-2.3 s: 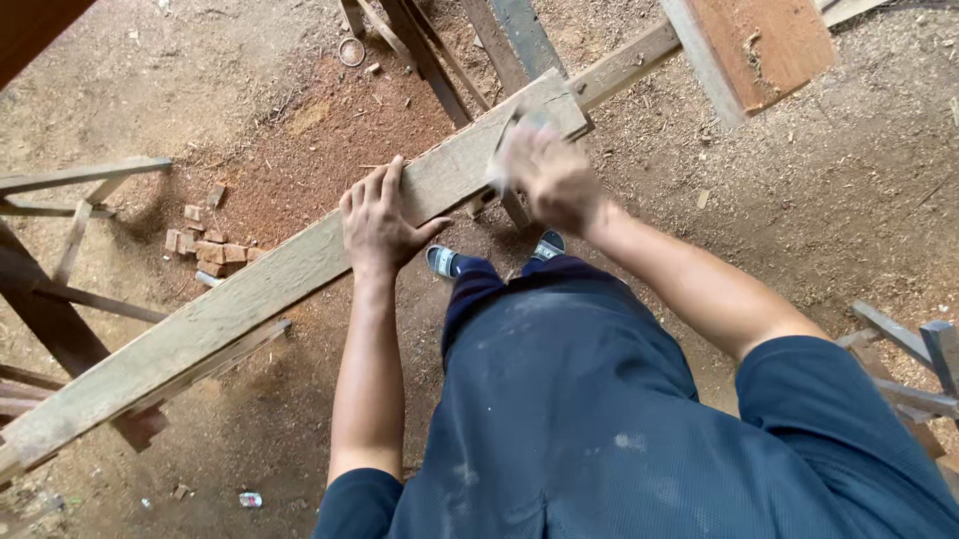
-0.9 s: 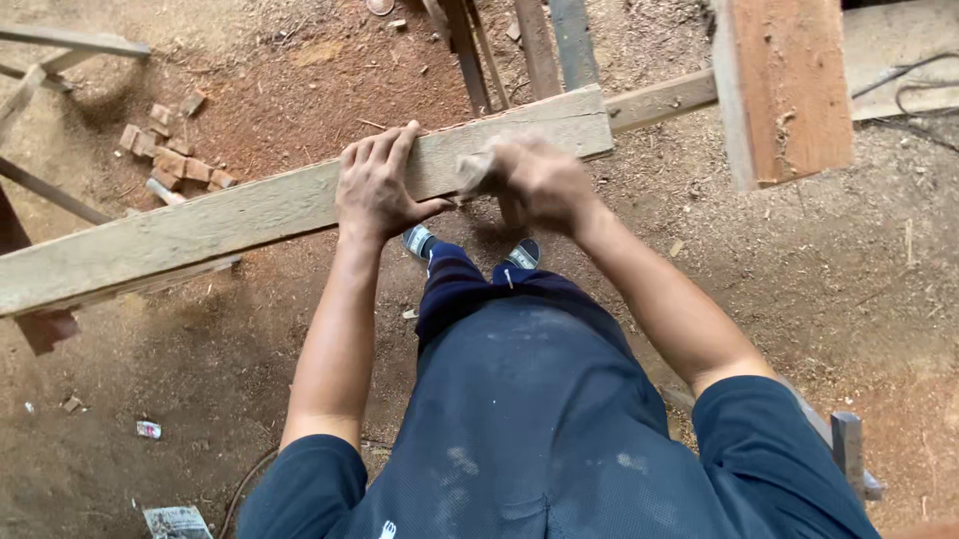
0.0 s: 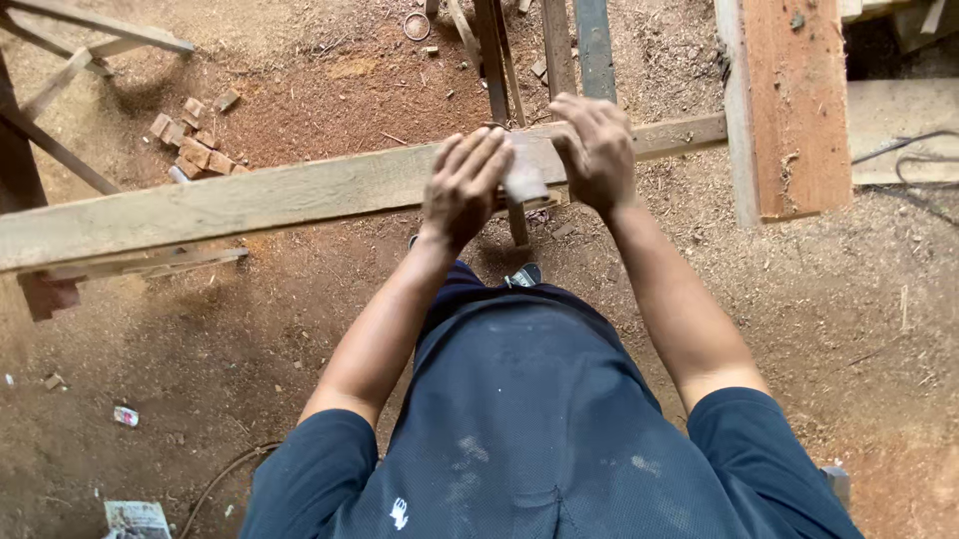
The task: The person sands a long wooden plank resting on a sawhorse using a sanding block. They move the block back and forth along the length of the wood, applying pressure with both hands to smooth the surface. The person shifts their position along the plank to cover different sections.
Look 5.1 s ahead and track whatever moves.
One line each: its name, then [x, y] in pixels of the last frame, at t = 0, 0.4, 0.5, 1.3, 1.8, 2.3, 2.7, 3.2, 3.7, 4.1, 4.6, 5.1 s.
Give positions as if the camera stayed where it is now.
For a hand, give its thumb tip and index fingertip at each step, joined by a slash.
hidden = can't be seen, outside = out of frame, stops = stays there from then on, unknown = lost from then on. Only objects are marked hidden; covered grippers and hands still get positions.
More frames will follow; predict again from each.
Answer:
sandpaper-wrapped sanding block: [520, 169] [533, 178] [438, 155] [551, 159] [533, 171] [464, 152] [477, 176] [385, 176] [378, 194] [301, 215] [200, 232] [104, 253]
left hand: [500, 161]/[510, 143] [512, 175]/[530, 156] [447, 158]/[457, 145] [527, 172]/[548, 148] [507, 179]/[528, 160] [442, 159]/[455, 150] [452, 182]/[471, 163] [354, 176]/[378, 165] [354, 196]/[380, 185] [298, 215]/[320, 199] [205, 223]/[233, 214] [137, 250]/[143, 232]
right hand: [551, 133]/[551, 109] [573, 110]/[583, 95] [575, 108]/[586, 94] [588, 90]/[587, 91] [584, 98]/[586, 97] [527, 115]/[524, 104] [516, 114]/[519, 97] [431, 194]/[410, 119] [437, 198]/[397, 122] [419, 211]/[409, 127] [378, 227]/[346, 148] [347, 221]/[320, 142]

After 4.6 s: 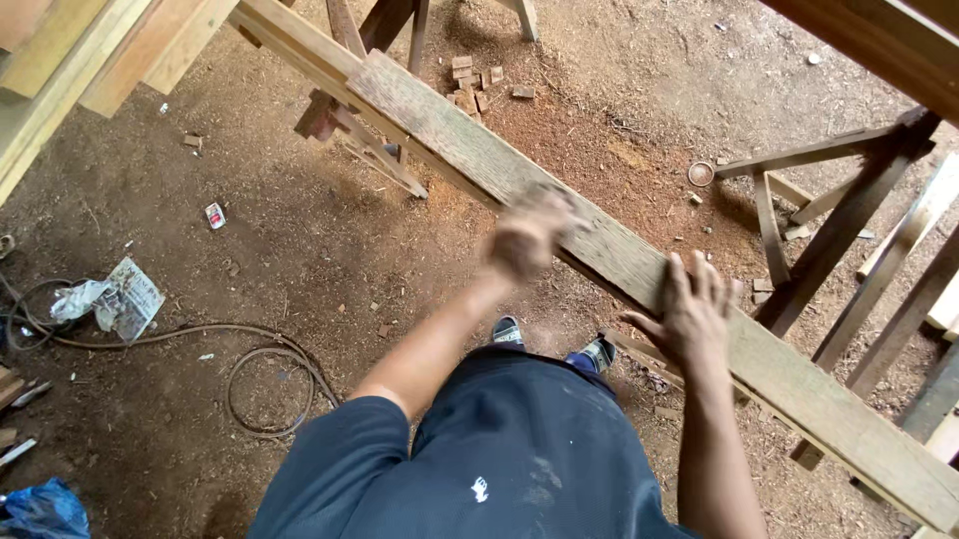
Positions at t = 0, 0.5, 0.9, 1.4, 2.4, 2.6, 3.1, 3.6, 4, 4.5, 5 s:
sandpaper-wrapped sanding block: [554, 214] [476, 156] [566, 221] [640, 279] [503, 173] [610, 274] [576, 222] [505, 174] [572, 239] [594, 261] [615, 264]
left hand: [571, 215]/[590, 227] [501, 179]/[511, 169] [557, 227]/[583, 220] [574, 258]/[597, 244] [513, 188]/[517, 170] [593, 269]/[611, 262] [579, 240]/[586, 227] [521, 187]/[522, 173] [580, 244]/[583, 234] [590, 262]/[596, 256] [599, 265]/[613, 254]
right hand: [625, 317]/[679, 254] [617, 295]/[672, 235] [617, 301]/[665, 238] [630, 300]/[676, 247] [594, 295]/[651, 235] [593, 288]/[647, 233] stops

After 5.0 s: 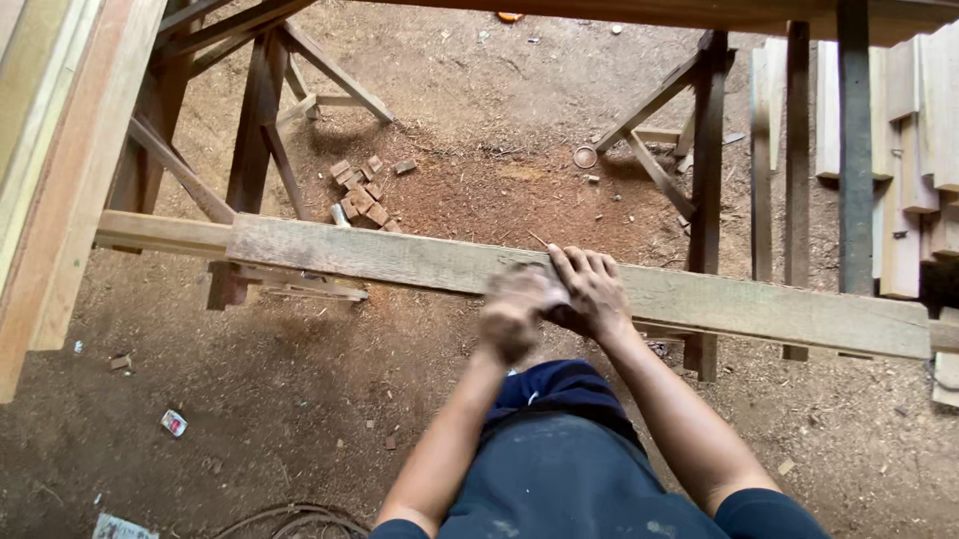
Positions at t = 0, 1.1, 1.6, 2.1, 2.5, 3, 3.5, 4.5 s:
sandpaper-wrapped sanding block: [539, 287] [360, 251] [370, 257] [473, 271] [483, 278] [378, 261] [239, 249] [314, 250]
left hand: [527, 297]/[533, 279] [385, 246]/[376, 244] [396, 264]/[395, 255] [470, 277]/[479, 272] [473, 286]/[483, 272] [394, 266]/[404, 256] [264, 245]/[264, 240] [324, 263]/[328, 248]
right hand: [536, 314]/[552, 244] [539, 318]/[555, 248] [535, 317]/[556, 248] [535, 321]/[554, 249] [533, 319]/[557, 249] [547, 316]/[566, 244] [558, 327]/[569, 247] [449, 296]/[469, 245]

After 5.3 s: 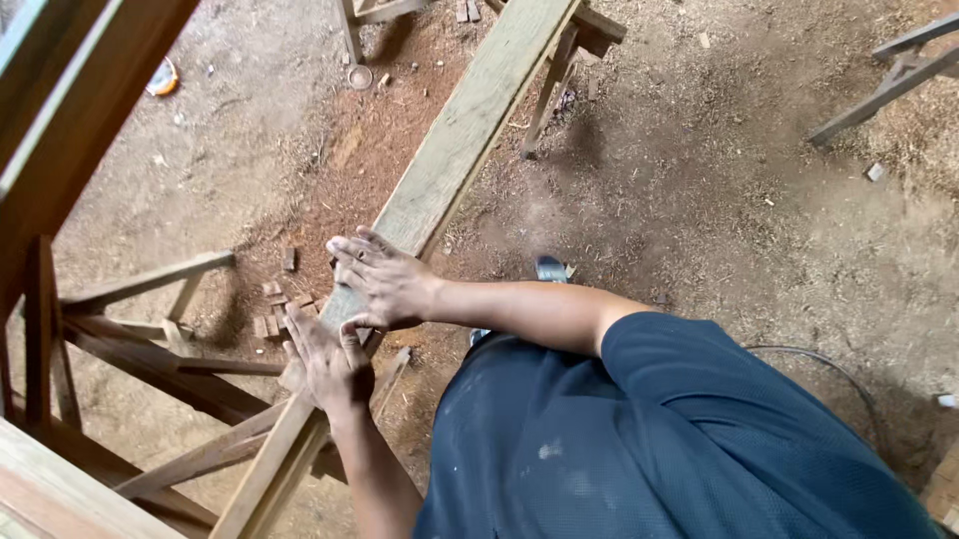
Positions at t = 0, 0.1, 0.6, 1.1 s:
sandpaper-wrapped sanding block: [357, 260] [362, 248] [427, 168] outside
left hand: [348, 327]/[295, 312] [349, 326]/[304, 302] [386, 263]/[336, 235] [497, 229]/[429, 171]
right hand: [352, 324]/[338, 266] [355, 305]/[335, 244] [421, 233]/[414, 157] outside

